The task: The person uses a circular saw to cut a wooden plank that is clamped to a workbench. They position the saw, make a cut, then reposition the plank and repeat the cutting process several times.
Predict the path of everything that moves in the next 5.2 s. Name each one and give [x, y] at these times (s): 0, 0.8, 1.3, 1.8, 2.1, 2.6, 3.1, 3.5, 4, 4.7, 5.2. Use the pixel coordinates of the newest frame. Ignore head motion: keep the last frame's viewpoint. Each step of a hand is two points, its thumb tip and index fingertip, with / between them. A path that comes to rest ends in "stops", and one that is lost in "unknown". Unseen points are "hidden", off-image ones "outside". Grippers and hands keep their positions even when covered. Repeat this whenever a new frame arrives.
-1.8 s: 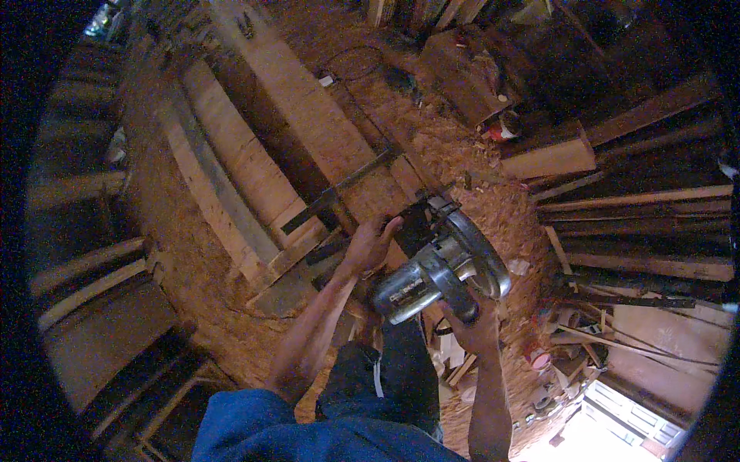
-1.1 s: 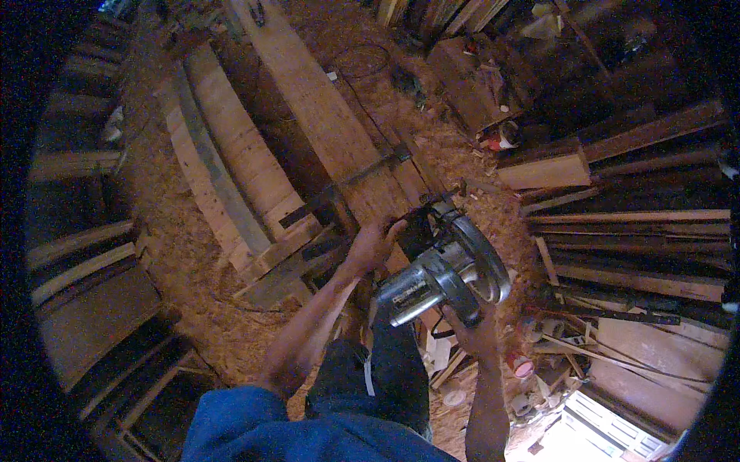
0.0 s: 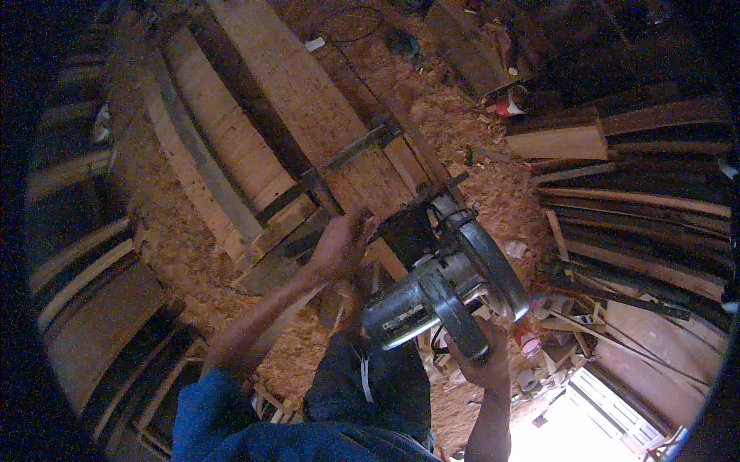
silver and black circular saw: [445, 275] [462, 306] [460, 307] [461, 308] [465, 307] [466, 307] [473, 303] [477, 305] stops
left hand: [376, 218]/[371, 221] [404, 265]/[394, 268] [403, 264]/[392, 266] [405, 262]/[393, 256] [421, 269]/[406, 260] [410, 272]/[409, 248] [426, 262]/[411, 256] [429, 262]/[418, 252] [436, 259]/[426, 247] [436, 260]/[426, 249] [431, 263]/[425, 247]
right hand: [446, 344]/[469, 322] [459, 371]/[489, 347] [460, 368]/[491, 344] [459, 370]/[480, 350] [463, 363]/[470, 349] [467, 361]/[481, 340] [474, 350]/[492, 334] [478, 352]/[501, 330] [484, 352]/[503, 335] [488, 352]/[514, 333] [491, 351]/[516, 333]

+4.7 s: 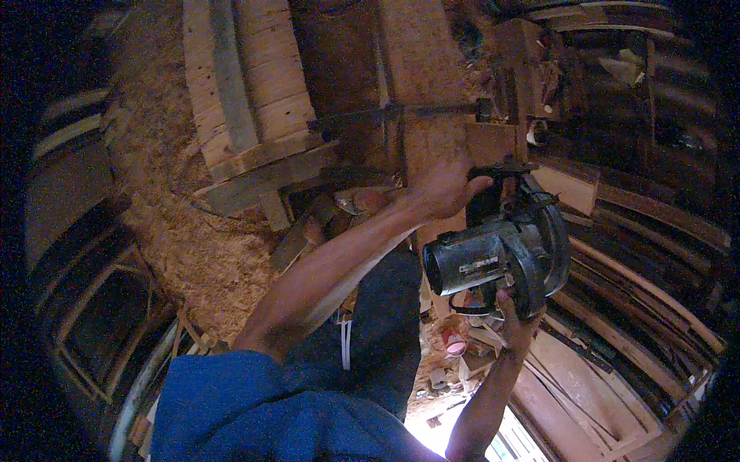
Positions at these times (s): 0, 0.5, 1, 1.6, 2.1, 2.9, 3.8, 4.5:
silver and black circular saw: [509, 243] [509, 242] [510, 242] [511, 242] [511, 242] [525, 232] [541, 219] [551, 213]
left hand: [490, 182]/[471, 174] [488, 181]/[476, 170] [489, 181]/[470, 170] [489, 182]/[472, 174] [491, 180]/[475, 173] [505, 170]/[496, 155] [517, 151]/[510, 139] [532, 146]/[504, 143]
right hand: [499, 294]/[522, 283] [499, 296]/[523, 285] [498, 297]/[519, 286] [496, 300]/[522, 287] [499, 301]/[522, 289] [516, 290]/[532, 284] [529, 281]/[544, 275] [542, 272]/[560, 265]

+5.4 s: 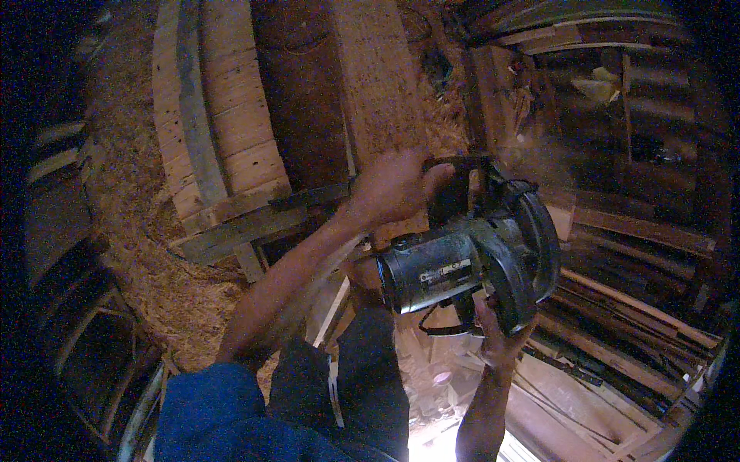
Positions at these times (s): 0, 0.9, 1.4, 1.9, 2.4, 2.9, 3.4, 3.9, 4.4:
silver and black circular saw: [478, 244] [491, 179] [427, 357] outside outside outside outside [293, 451] [285, 440]
left hand: [449, 170]/[424, 172] [455, 92]/[431, 89] [373, 300]/[368, 267] [255, 454]/[263, 436] [209, 440]/[214, 421] [214, 440]/[222, 422] [219, 454]/[224, 433] [272, 441]/[276, 422] [263, 405]/[265, 389]
right hand: [478, 307]/[509, 290] [487, 235]/[502, 220] [428, 402]/[449, 398] outside outside outside outside outside [275, 456]/[291, 454]

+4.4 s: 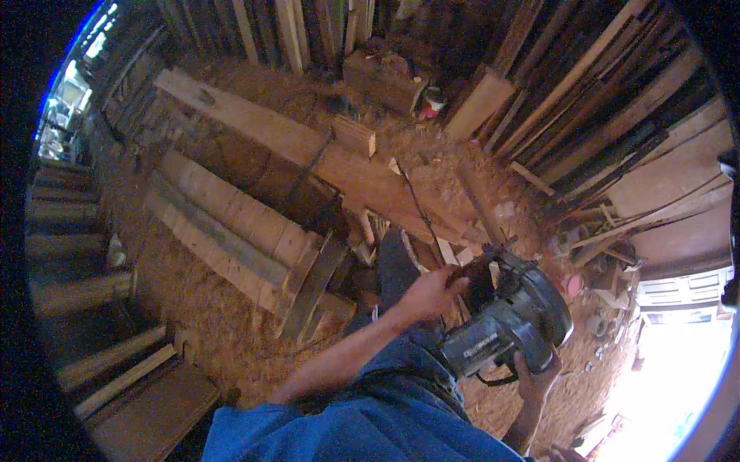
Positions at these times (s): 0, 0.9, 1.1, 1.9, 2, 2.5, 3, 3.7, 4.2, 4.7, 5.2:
silver and black circular saw: [512, 315] [475, 269] [475, 275] [472, 255] [473, 254] [476, 238] [507, 211] [519, 128] [474, 160] [444, 165] [453, 159]
left hand: [463, 280]/[455, 273] [374, 198]/[366, 184] [375, 193]/[369, 178] [383, 199]/[378, 183] [384, 200]/[378, 185] [390, 190]/[384, 177] [393, 183]/[388, 169] [419, 182]/[414, 166] [413, 152]/[424, 164] [400, 147]/[394, 159] [393, 162]/[408, 149]
right hand: [516, 352]/[531, 339] [474, 299]/[483, 289] [471, 310]/[477, 299] [476, 285]/[479, 281] [477, 284]/[480, 280] [484, 265]/[490, 257] [515, 234]/[535, 229] [540, 152]/[547, 138] [494, 186]/[501, 160] [470, 201]/[463, 173] [485, 195]/[473, 168]

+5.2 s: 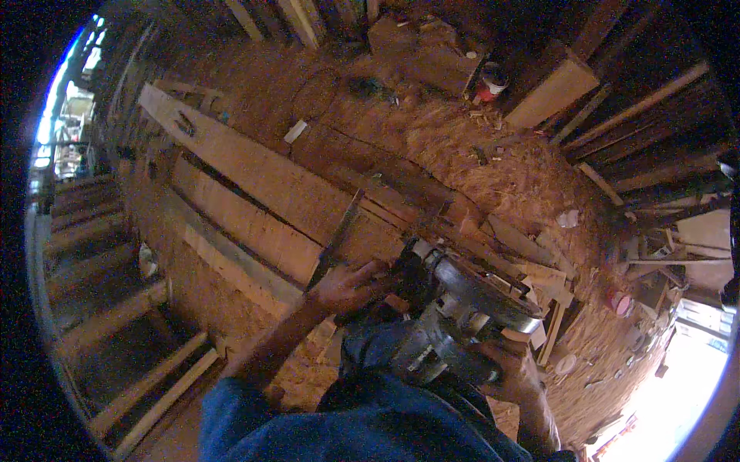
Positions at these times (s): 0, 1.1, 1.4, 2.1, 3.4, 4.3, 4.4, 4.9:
silver and black circular saw: [456, 312] [486, 282] [494, 276] [503, 268] [507, 253] [482, 251] stops
left hand: [375, 294]/[395, 281] [413, 268]/[422, 273] [421, 263]/[425, 267] [427, 255]/[430, 259] [442, 222]/[434, 218] [397, 228]/[397, 229] [389, 227]/[390, 227] [386, 228]/[385, 223]
right hand: [477, 383]/[474, 348] [505, 348]/[520, 314] [518, 340]/[531, 313] [529, 336]/[541, 300] [531, 327]/[535, 280] [525, 324]/[518, 278] [538, 293]/[526, 261] [544, 286]/[529, 254]

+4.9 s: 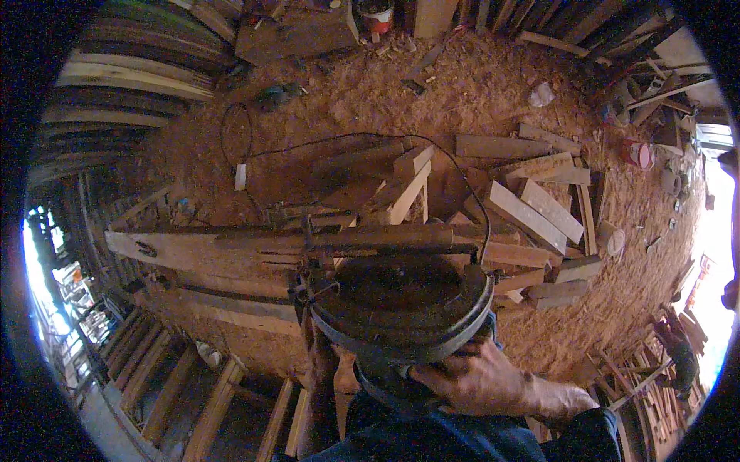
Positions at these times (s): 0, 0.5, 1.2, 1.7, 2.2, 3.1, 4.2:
silver and black circular saw: [397, 314] [394, 312] [395, 312] [394, 310] [394, 304] [397, 301] [393, 298]
left hand: [315, 322]/[318, 306] [312, 321]/[317, 305] [313, 319]/[320, 303] [314, 316]/[322, 300] [313, 311]/[323, 295] [314, 303]/[325, 289] [311, 302]/[321, 294]
right hand: [437, 388]/[403, 370] [436, 398]/[405, 370] [436, 392]/[408, 369] [435, 402]/[400, 366] [429, 400]/[397, 358] [429, 386]/[399, 349] [429, 388]/[396, 352]

